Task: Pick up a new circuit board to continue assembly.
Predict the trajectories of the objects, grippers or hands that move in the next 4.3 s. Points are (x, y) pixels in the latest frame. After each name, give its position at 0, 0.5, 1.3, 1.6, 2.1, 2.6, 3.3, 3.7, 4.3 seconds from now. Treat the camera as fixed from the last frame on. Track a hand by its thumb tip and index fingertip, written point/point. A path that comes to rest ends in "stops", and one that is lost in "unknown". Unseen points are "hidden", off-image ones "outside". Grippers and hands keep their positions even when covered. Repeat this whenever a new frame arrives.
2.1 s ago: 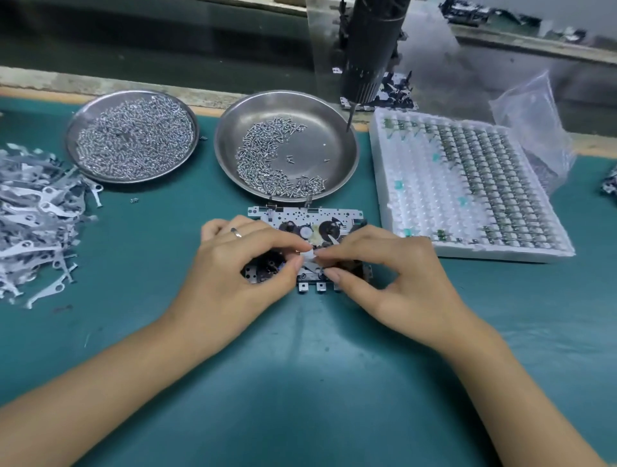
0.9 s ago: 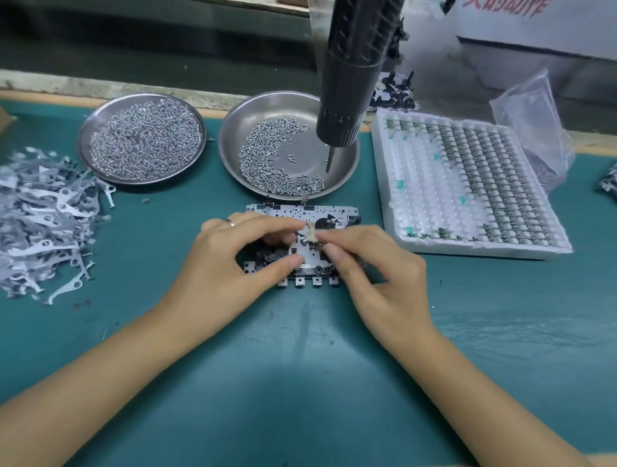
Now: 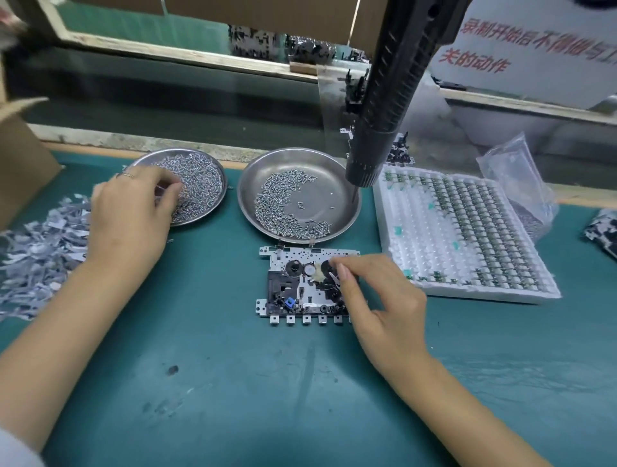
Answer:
left hand: (177, 183)/(176, 181) (171, 188)/(171, 185) (179, 196)/(179, 190) (173, 197)/(173, 194) (182, 192)/(181, 190) (242, 211)/(243, 198) (317, 279)/(314, 245) (319, 280)/(318, 251) (324, 281)/(317, 253)
right hand: (340, 265)/(332, 259) (300, 205)/(293, 197) (308, 211)/(295, 211) (314, 209)/(296, 191) (322, 211)/(315, 192) (320, 269)/(324, 249) (326, 278)/(327, 254) (327, 278)/(330, 249) (325, 274)/(319, 251)

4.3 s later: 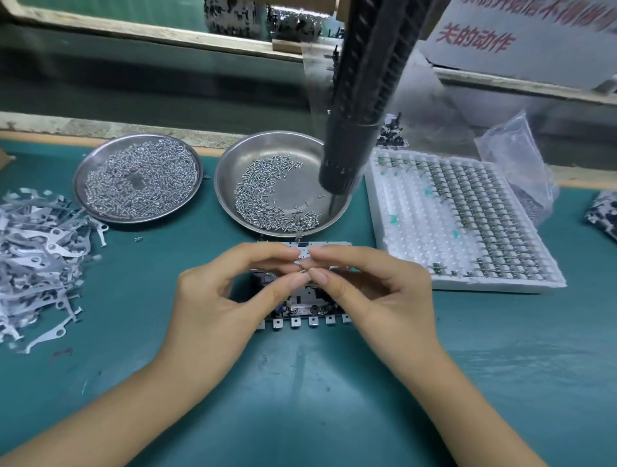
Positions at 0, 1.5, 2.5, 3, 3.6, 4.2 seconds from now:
small green and silver component: hidden (386, 184) (304, 263) (301, 283) (296, 307) (295, 305)
left hand: (312, 281)/(303, 248) (295, 270)/(295, 245) (301, 272)/(303, 258) (303, 285)/(295, 241) (270, 253)/(288, 246) (303, 313)/(310, 271)
right hand: (314, 272)/(306, 247) (384, 195)/(379, 187) (306, 273)/(301, 244) (306, 284)/(300, 263) (303, 305)/(298, 299) (312, 306)/(297, 291)

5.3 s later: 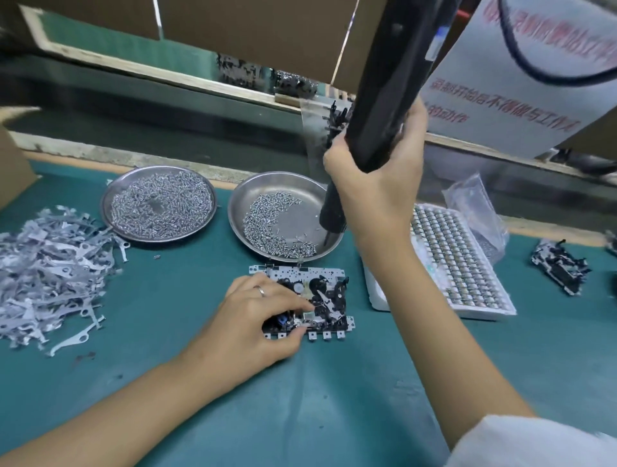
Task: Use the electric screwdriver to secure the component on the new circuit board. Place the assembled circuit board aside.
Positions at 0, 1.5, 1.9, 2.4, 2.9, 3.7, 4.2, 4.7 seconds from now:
black and silver circuit board mechanism: (302, 302) (302, 302) (302, 302) (302, 302) (297, 305) (548, 356) (586, 335) (586, 335)
black and silver circuit board mechanism: (347, 190) (347, 190) (347, 190) (347, 190) (347, 190) (347, 190) (351, 175) (353, 166)
black electric screwdriver: (386, 96) (395, 205) (397, 203) (400, 199) (394, 108) stops
left hand: (309, 328)/(317, 306) (305, 328)/(306, 315) (304, 329)/(305, 313) (302, 330)/(310, 309) (273, 272)/(288, 258) (247, 253)/(265, 239) (289, 202)/(301, 187) (349, 177)/(346, 178)
right hand: (334, 139)/(377, 98) (327, 215)/(357, 201) (328, 217)/(357, 203) (338, 213)/(364, 210) (335, 278)/(337, 262) (499, 413)/(490, 378) (310, 265)/(311, 242) (313, 267)/(326, 232)

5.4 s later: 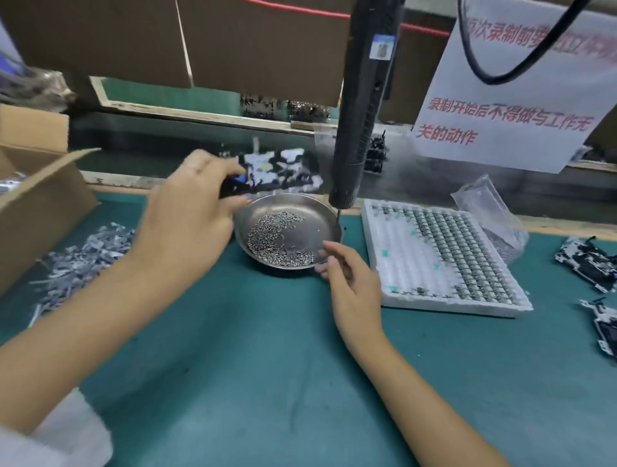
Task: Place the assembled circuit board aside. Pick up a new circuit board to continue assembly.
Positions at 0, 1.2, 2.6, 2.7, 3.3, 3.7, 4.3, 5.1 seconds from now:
black and silver circuit board mechanism: (273, 172) (269, 306) (277, 309) stops
small silver metal lever: hidden hidden (286, 304) (295, 300) (283, 290) (285, 308) (281, 318) (282, 322)
left hand: (242, 191)/(241, 164) (159, 268)/(147, 270) (272, 289)/(276, 298) (280, 287)/(289, 298) (271, 284)/(280, 269) (281, 307)/(283, 312) (294, 314)/(283, 301) (287, 318)/(276, 321)
right hand: (330, 260)/(322, 243) (258, 342)/(263, 284) (278, 298)/(267, 272) (285, 302)/(271, 275) (298, 294)/(285, 279) (293, 309)/(287, 305) (294, 318)/(281, 312) (293, 318)/(295, 320)

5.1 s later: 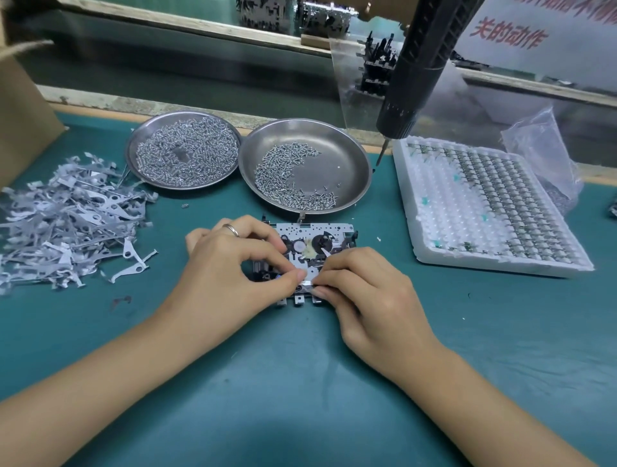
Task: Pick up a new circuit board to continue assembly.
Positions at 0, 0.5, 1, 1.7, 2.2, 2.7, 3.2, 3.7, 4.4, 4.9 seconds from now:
left hand: (319, 277)/(307, 280) (319, 273)/(317, 258) (303, 238)/(303, 222) (188, 145)/(191, 147) (194, 157)/(191, 151) (207, 151)/(206, 154) (263, 197)/(266, 179) (258, 191)/(258, 176) (271, 201)/(268, 185) (279, 208)/(275, 188)
right hand: (322, 275)/(322, 278) (321, 273)/(320, 277) (338, 247)/(334, 255) (334, 246)/(333, 258) (333, 246)/(331, 259) (332, 247)/(329, 259) (301, 173)/(291, 154) (302, 185)/(287, 179) (310, 187)/(299, 174) (316, 192)/(311, 171)

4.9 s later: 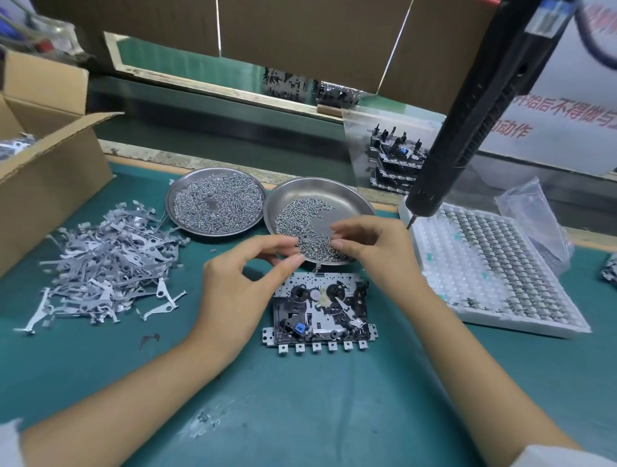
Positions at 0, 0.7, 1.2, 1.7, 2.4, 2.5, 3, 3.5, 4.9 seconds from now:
white foam tray of components: (489, 266) (489, 266) (489, 266) (489, 266) (489, 266) (489, 266) (486, 268) (469, 269) (469, 269)
left hand: (301, 260)/(300, 242) (317, 267)/(309, 244) (321, 272)/(315, 250) (334, 287)/(336, 263) (317, 275)/(328, 254) (312, 269)/(325, 254) (313, 264)/(321, 250) (317, 269)/(322, 251) (326, 277)/(330, 261)
right hand: (331, 244)/(328, 226) (324, 267)/(324, 250) (325, 271)/(325, 254) (332, 280)/(324, 264) (379, 247)/(374, 257) (422, 247)/(417, 256) (408, 266)/(420, 283) (444, 239)/(432, 244) (374, 290)/(369, 280)

